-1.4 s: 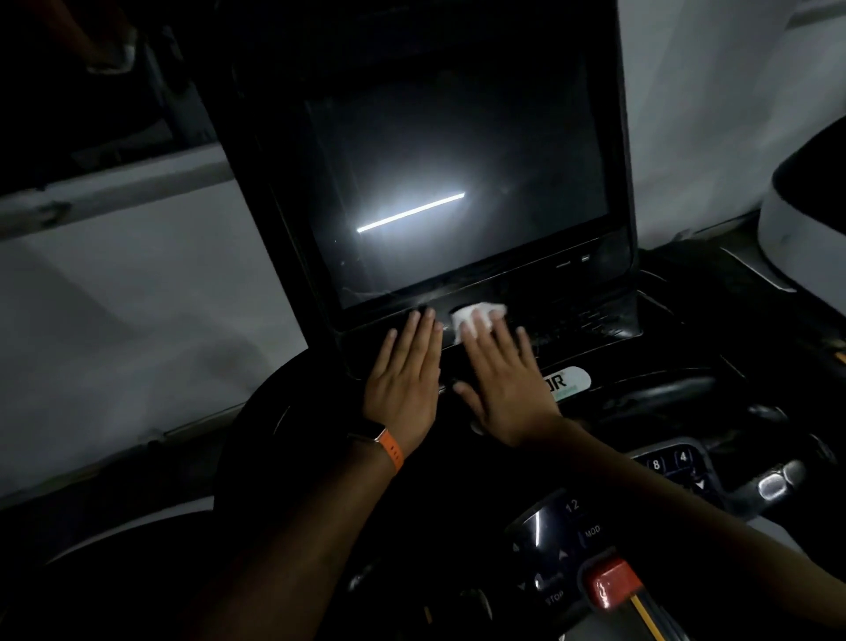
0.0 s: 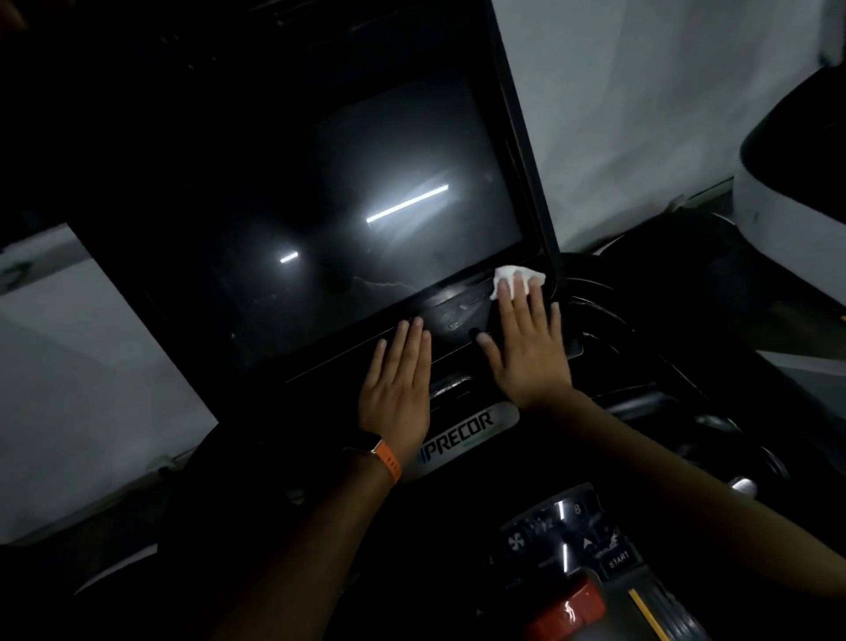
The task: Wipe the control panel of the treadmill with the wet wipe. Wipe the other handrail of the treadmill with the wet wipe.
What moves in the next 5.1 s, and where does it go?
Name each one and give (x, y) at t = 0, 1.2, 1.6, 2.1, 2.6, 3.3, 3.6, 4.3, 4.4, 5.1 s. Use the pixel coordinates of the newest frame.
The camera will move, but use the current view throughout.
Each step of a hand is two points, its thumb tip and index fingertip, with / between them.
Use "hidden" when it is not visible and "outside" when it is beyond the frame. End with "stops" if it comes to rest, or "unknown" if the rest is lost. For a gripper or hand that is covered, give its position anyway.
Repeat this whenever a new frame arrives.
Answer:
white wet wipe: (518, 282) (417, 391) outside outside outside outside outside outside outside outside
left hand: (418, 380)/(417, 328) (374, 456)/(346, 419) outside outside outside outside outside outside outside outside
right hand: (484, 333)/(507, 285) (436, 455)/(412, 396) outside outside outside outside outside outside outside outside

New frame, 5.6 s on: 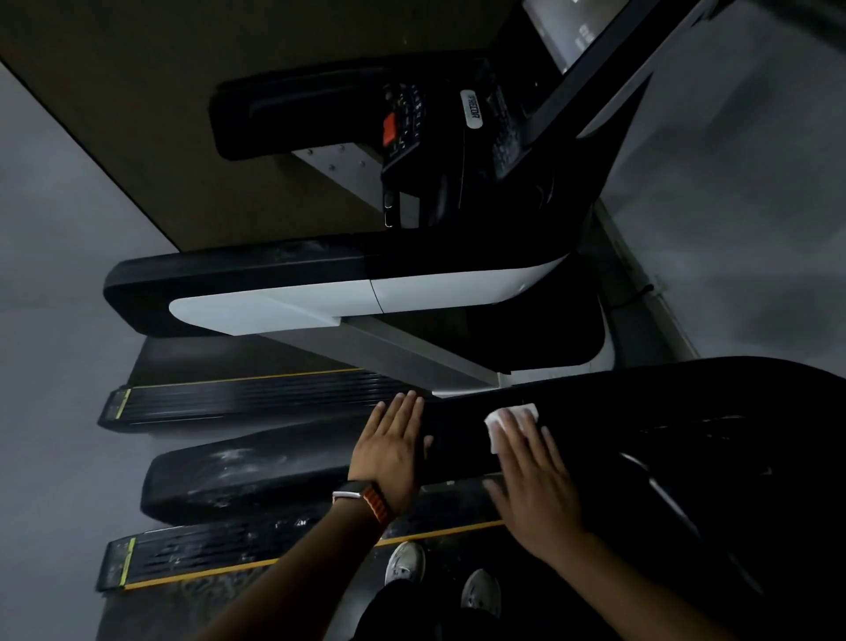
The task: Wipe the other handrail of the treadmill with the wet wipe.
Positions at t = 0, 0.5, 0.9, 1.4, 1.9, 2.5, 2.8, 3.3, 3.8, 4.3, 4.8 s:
white wet wipe: (510, 424) (457, 414) (447, 405) (445, 429) (461, 434) (424, 431) (422, 432) (412, 412) (408, 426) (435, 440) (412, 427)
left hand: (424, 436)/(413, 407) (401, 441)/(394, 401) (389, 442)/(383, 408) (389, 447)/(385, 419) (388, 445)/(384, 416) (380, 443)/(369, 413) (361, 443)/(352, 413) stops
right hand: (493, 477)/(501, 419) (440, 464)/(447, 414) (435, 441)/(445, 401) (426, 486)/(434, 427) (441, 483)/(456, 426) (412, 496)/(413, 436) (394, 481)/(411, 425) (386, 446)/(412, 396) (392, 490)/(401, 427) (427, 497)/(427, 435) (386, 485)/(401, 423)

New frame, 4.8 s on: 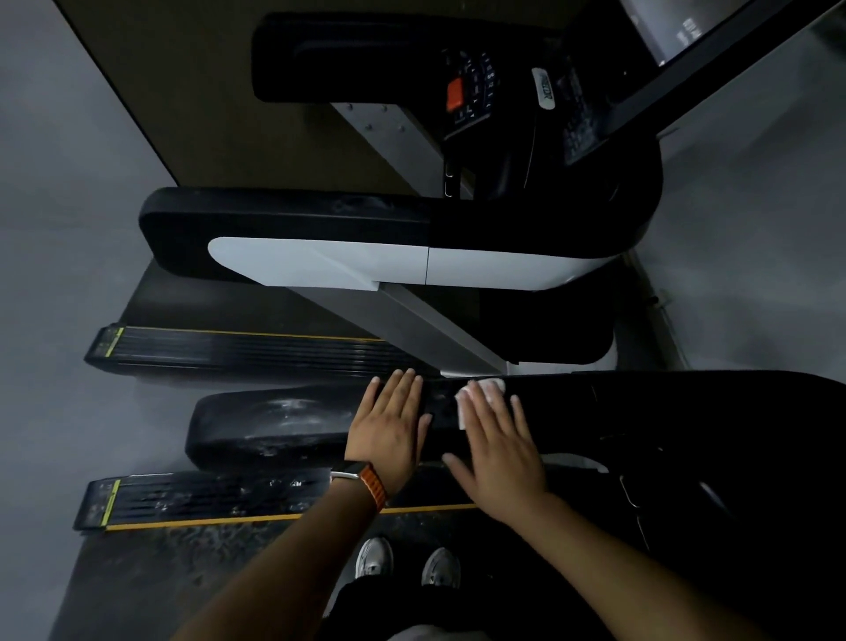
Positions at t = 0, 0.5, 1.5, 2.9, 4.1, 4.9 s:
white wet wipe: (480, 399) (445, 391) (425, 413) (414, 397) (411, 402) (364, 415)
left hand: (424, 411)/(413, 381) (405, 412)/(392, 381) (398, 414)/(387, 384) (362, 416)/(358, 379) (348, 419)/(349, 384) (317, 418)/(321, 385)
right hand: (450, 453)/(468, 394) (433, 425)/(444, 380) (416, 478)/(418, 410) (387, 447)/(408, 390) (393, 446)/(408, 391) (345, 468)/(360, 409)

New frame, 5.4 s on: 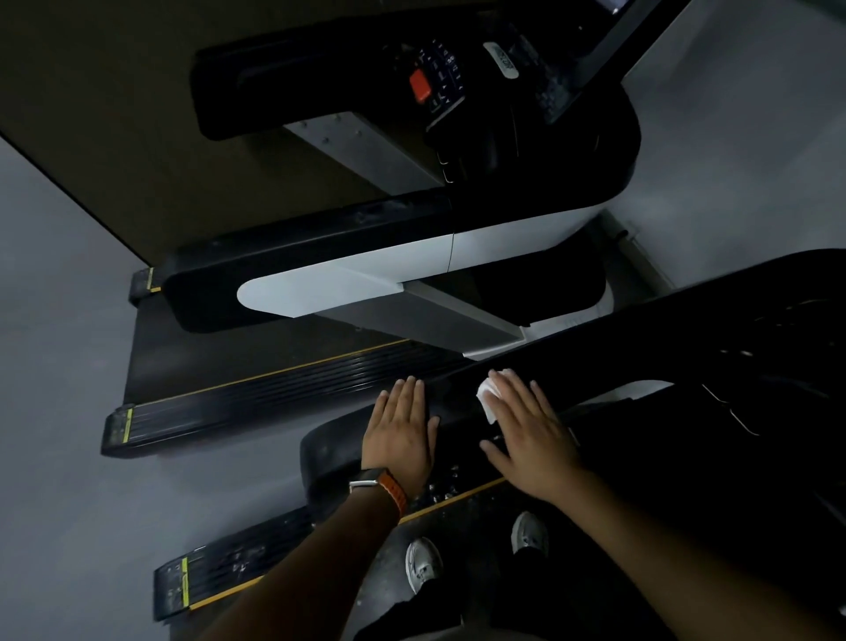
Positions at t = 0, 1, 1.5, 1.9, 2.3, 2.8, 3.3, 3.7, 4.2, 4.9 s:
white wet wipe: (496, 394) (449, 400) (421, 420) (439, 401) (438, 384) (394, 406) (399, 422) (387, 435) (390, 416) (368, 444)
left hand: (432, 414)/(416, 385) (387, 430)/(373, 399) (387, 431)/(373, 401) (386, 431)/(372, 399) (383, 434)/(364, 404) (367, 444)/(344, 415) (365, 444)/(344, 409) (343, 453)/(331, 416) (330, 459)/(324, 418) (323, 466)/(315, 430)
right hand: (487, 442)/(490, 390) (435, 438)/(446, 385) (416, 477)/(413, 415) (425, 449)/(432, 392) (418, 424)/(432, 380) (387, 451)/(393, 401) (412, 474)/(395, 416) (404, 484)/(382, 428) (377, 459)/(383, 405) (359, 503)/(360, 438)

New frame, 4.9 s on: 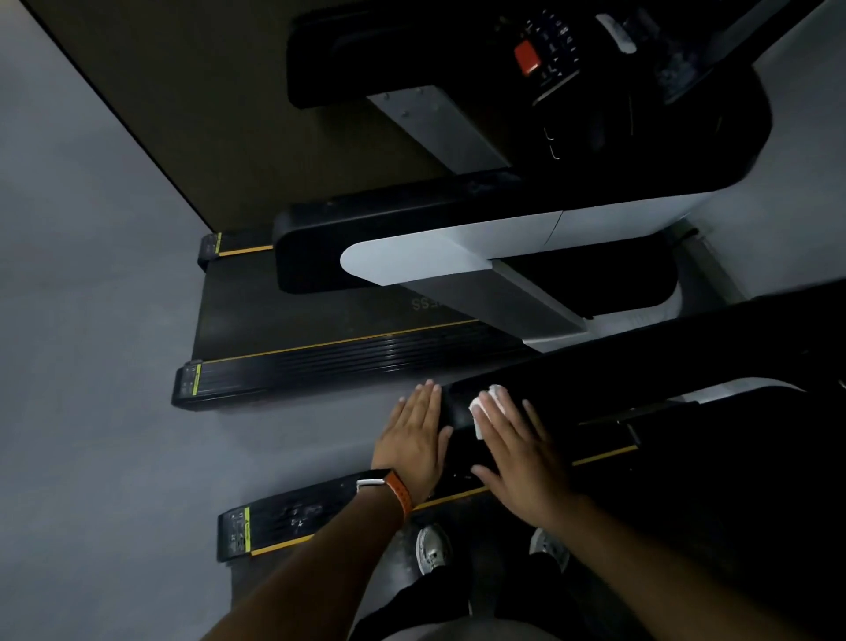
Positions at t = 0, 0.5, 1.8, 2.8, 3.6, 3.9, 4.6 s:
white wet wipe: (488, 408) (469, 391) (535, 365) (524, 370) (549, 390) (570, 368) (599, 369)
left hand: (446, 424)/(432, 391) (447, 426)/(433, 389) (477, 409)/(460, 375) (511, 393)/(490, 364) (505, 394)/(484, 367) stops
right hand: (477, 465)/(481, 402) (455, 434)/(463, 383) (523, 403)/(526, 360) (522, 412)/(518, 364) (557, 443)/(546, 380) (568, 417)/(563, 360) (605, 415)/(598, 359)

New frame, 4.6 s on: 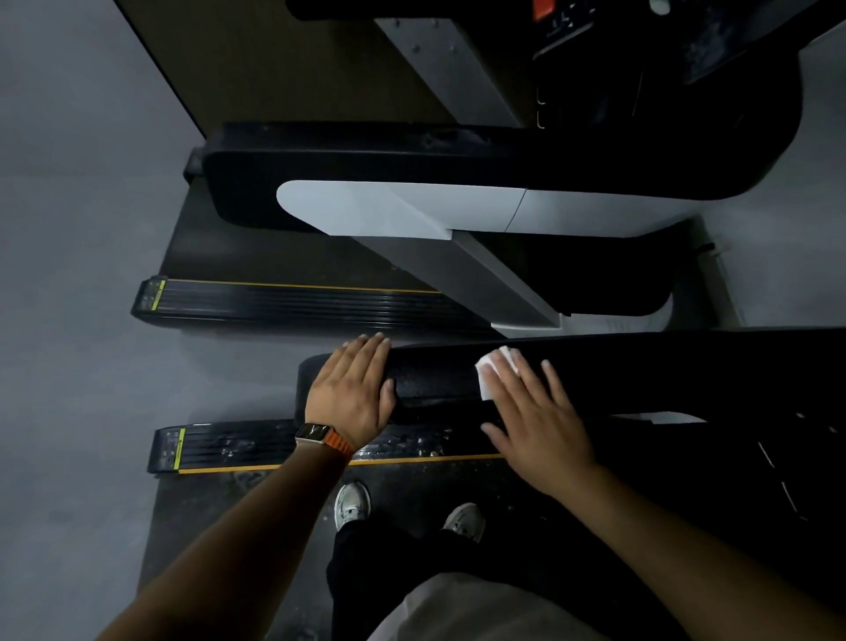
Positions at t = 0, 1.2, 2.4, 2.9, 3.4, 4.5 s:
white wet wipe: (497, 371) (531, 369) (537, 360) (550, 377) (579, 375) (586, 380)
left hand: (387, 376)/(378, 341) (387, 377)/(379, 342) (464, 366)/(451, 333) stops
right hand: (490, 422)/(498, 361) (516, 421)/(528, 363) (500, 413)/(525, 354) (533, 434)/(544, 373) (554, 426)/(573, 368) (554, 428)/(579, 373)

